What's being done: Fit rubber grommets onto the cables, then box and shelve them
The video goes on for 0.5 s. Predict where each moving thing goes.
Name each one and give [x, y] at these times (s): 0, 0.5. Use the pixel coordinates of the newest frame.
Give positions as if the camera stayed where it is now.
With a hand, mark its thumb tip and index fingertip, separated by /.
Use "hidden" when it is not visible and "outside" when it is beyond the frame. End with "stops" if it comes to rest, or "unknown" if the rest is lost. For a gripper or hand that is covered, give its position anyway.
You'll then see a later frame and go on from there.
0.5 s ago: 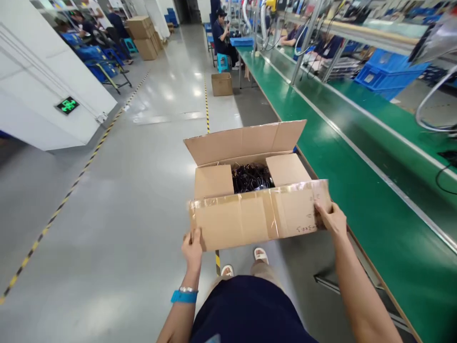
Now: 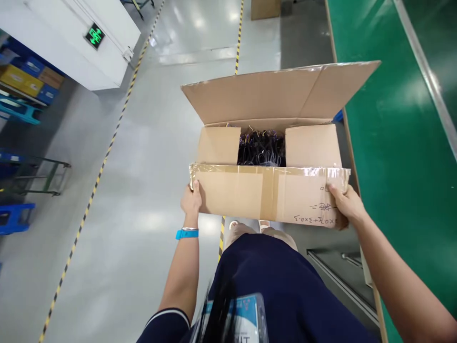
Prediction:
open cardboard box of black cables: [267, 157] [257, 160]
left hand: [195, 182]/[195, 186] [190, 195]/[192, 201]

